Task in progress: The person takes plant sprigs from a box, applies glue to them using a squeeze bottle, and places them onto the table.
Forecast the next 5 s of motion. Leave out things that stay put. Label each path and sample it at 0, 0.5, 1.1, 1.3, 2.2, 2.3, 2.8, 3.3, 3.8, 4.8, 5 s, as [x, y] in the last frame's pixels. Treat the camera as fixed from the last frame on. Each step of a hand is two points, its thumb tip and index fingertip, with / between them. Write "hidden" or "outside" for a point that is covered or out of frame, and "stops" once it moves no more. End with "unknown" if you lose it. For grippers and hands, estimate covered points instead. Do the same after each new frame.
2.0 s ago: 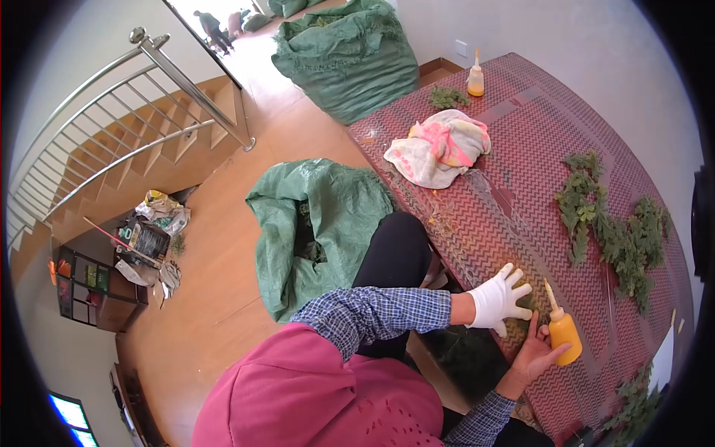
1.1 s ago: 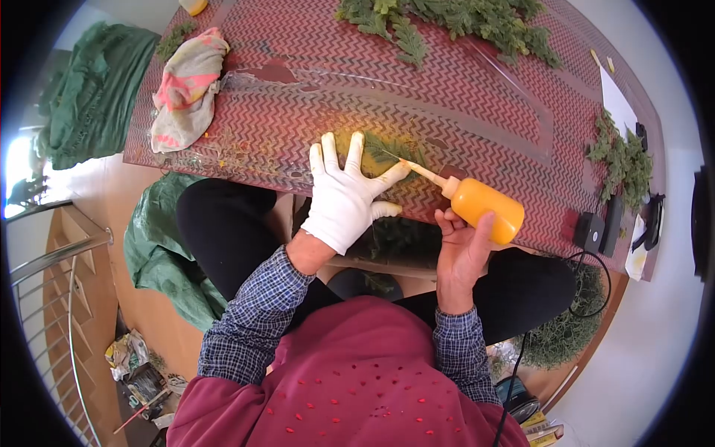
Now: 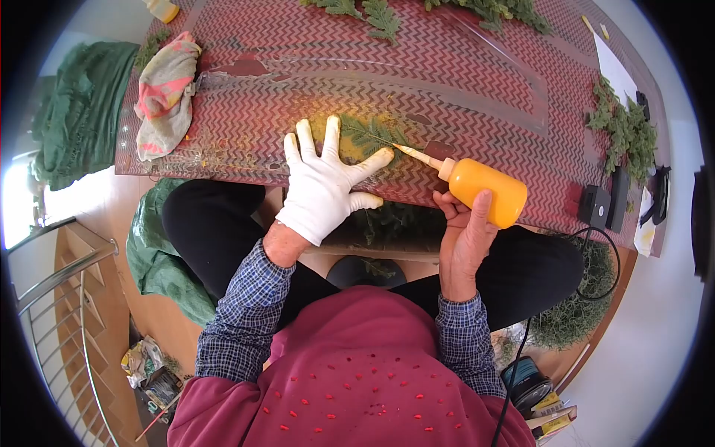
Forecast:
yellow squeeze bottle: [485, 191] [499, 197] [512, 201] [506, 193] [461, 183] [465, 186] [488, 197] [505, 194] [497, 190] [589, 186] [591, 187]
right hand: [486, 191]/[476, 175] [505, 198]/[490, 182] [522, 204]/[504, 186] [515, 195]/[497, 178] [466, 182]/[454, 168] [469, 185]/[458, 171] [496, 198]/[481, 181] [515, 197]/[498, 179] [507, 189]/[491, 175] [607, 195]/[586, 171] [610, 194]/[590, 171]

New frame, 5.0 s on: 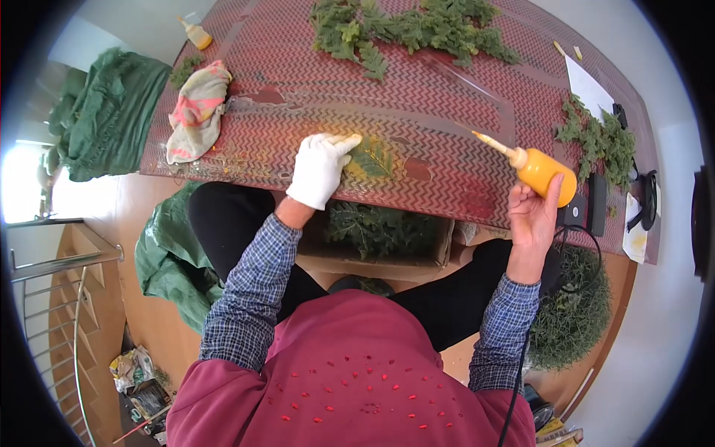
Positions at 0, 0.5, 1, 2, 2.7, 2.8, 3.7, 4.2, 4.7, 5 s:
yellow squeeze bottle: [544, 175] [548, 174] [546, 165] [538, 169] [539, 167] [538, 168] [532, 165] [519, 171] [439, 158] [426, 151]
green plant sprig: [372, 60] [372, 60] [381, 74] [332, 115] [338, 106] [334, 106] [331, 141] [362, 140] stops
left hand: [348, 163]/[358, 141] [384, 201]/[383, 184] [376, 73]/[388, 64] [322, 154]/[318, 130] [319, 122]/[315, 102] [316, 121]/[311, 106] [328, 148]/[333, 150] [387, 197]/[385, 181] [378, 185]/[374, 145] [377, 183]/[372, 143]
right hand: [561, 177]/[542, 163] [566, 179]/[545, 162] [564, 170]/[544, 154] [556, 171]/[535, 156] [556, 171]/[536, 155] [556, 171]/[536, 155] [551, 169]/[531, 153] [535, 171]/[515, 158] [446, 156]/[435, 150] [426, 147]/[420, 145]

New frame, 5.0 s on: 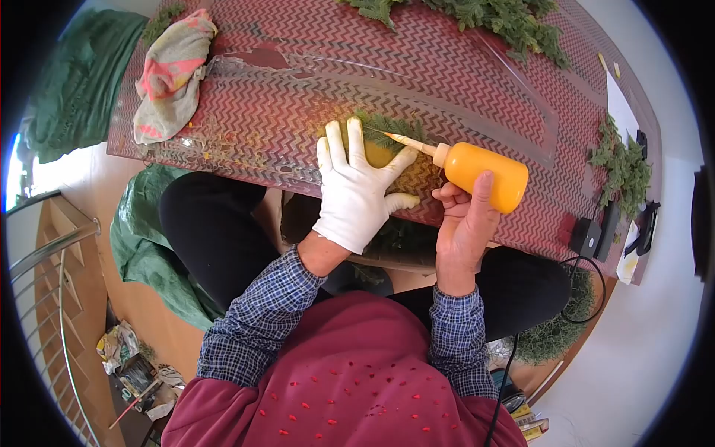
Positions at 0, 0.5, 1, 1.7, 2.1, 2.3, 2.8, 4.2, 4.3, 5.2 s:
yellow squeeze bottle: [484, 177] [501, 184] [515, 191] [520, 200] [510, 183] [486, 167] [501, 180] [594, 201] [595, 200] [584, 197]
green plant sprig: hidden hidden hidden hidden hidden hidden hidden outside outside [400, 152]
left hand: [408, 195]/[411, 145] [409, 197]/[412, 148] [410, 197]/[413, 148] [411, 197]/[414, 149] [410, 193]/[409, 147] [410, 193]/[408, 146] [409, 194]/[410, 146] outside outside [417, 176]/[426, 173]
right hand: [488, 174]/[475, 164] [507, 182]/[496, 171] [521, 190]/[511, 179] [530, 201]/[516, 189] [522, 185]/[506, 168] [494, 168]/[482, 155] [511, 180]/[497, 166] [610, 209]/[596, 187] [611, 207]/[596, 186] [602, 205]/[586, 184]

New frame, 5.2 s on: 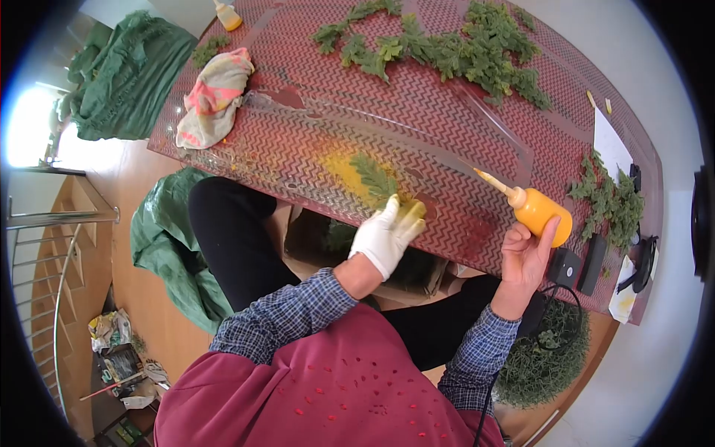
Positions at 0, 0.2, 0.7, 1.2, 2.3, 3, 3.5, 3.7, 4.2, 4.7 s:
yellow squeeze bottle: [541, 216] [539, 214] [518, 236] [461, 246] [453, 245] [468, 250] [476, 251] [478, 252] [485, 256] [445, 244]
left hand: [388, 197]/[399, 198] [424, 218]/[437, 218] [363, 201]/[373, 175] [388, 232]/[398, 195] [380, 238]/[401, 204] unknown
right hand: [558, 221]/[544, 204] [555, 219]/[541, 202] [533, 243]/[519, 222] [470, 248]/[455, 233] [457, 245]/[451, 234] [475, 251]/[463, 239] [483, 253]/[472, 240] [485, 253]/[475, 242] [492, 258]/[481, 245] [452, 245]/[446, 232]

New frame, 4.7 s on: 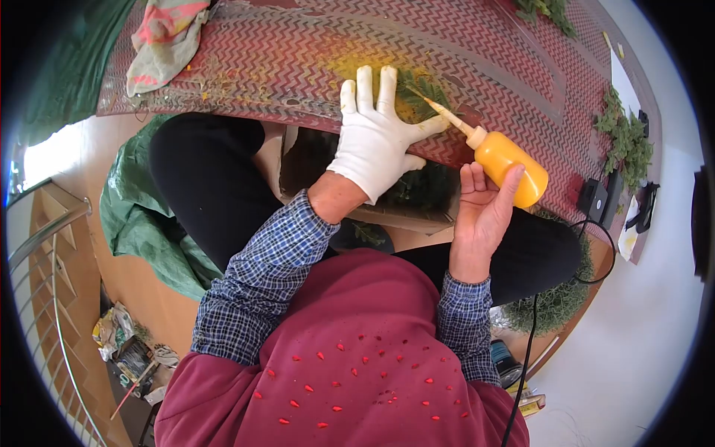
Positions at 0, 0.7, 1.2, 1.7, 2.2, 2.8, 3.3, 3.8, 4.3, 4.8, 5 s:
yellow squeeze bottle: [508, 168] [514, 172] [601, 171] [604, 174] [601, 164] [597, 163] [591, 157] [542, 155] [528, 135] [535, 145] [540, 150]
green plant sprig: [420, 95] [420, 95] [438, 108] [473, 205] hidden hidden hidden hidden hidden hidden hidden
green plant sprig: hidden hidden hidden hidden outside [417, 114] [424, 117] stops
left hand: [417, 153]/[443, 115] [414, 155]/[443, 116] [403, 110]/[433, 90] [428, 173]/[439, 152] outside [403, 110]/[390, 120] [430, 118]/[424, 73] [444, 177]/[452, 124] unknown
right hand: [521, 170]/[504, 153] [527, 175]/[512, 157] [614, 181]/[601, 158] [618, 186]/[605, 161] [616, 174]/[600, 151] [612, 174]/[596, 150] [609, 168]/[590, 144] [558, 159]/[540, 144] [537, 133]/[522, 126] [542, 142]/[529, 134] [547, 148]/[535, 139]

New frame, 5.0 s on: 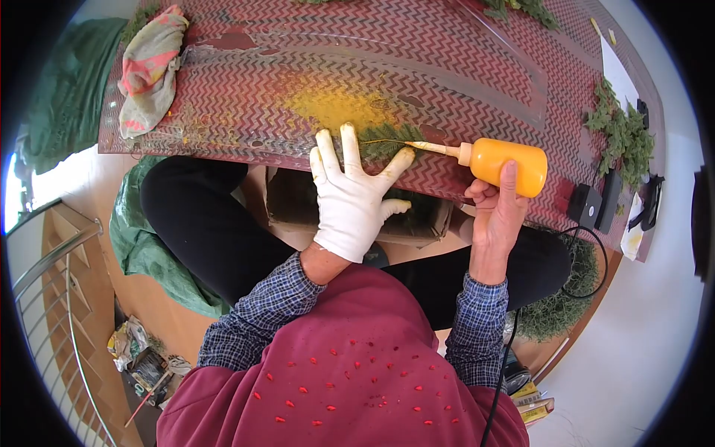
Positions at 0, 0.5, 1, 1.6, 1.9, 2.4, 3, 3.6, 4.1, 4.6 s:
yellow squeeze bottle: [506, 167] [517, 175] [525, 182] [532, 187] [562, 200] [568, 190] [561, 174] [557, 182] [488, 170] [487, 164]
green plant sprig: [388, 141] [388, 141] [388, 141] [388, 141] [416, 149] hidden hidden hidden hidden hidden
green plant sprig: outside outside outside outside outside outside [342, 3] [385, 112] stops
right hand: [513, 164]/[501, 155] [525, 173]/[513, 164] [533, 180]/[523, 171] [543, 186]/[534, 178] [576, 205]/[561, 186] [584, 197]/[570, 176] [578, 180]/[560, 160] [573, 189]/[557, 167] [499, 172]/[483, 158] [491, 160]/[479, 151]

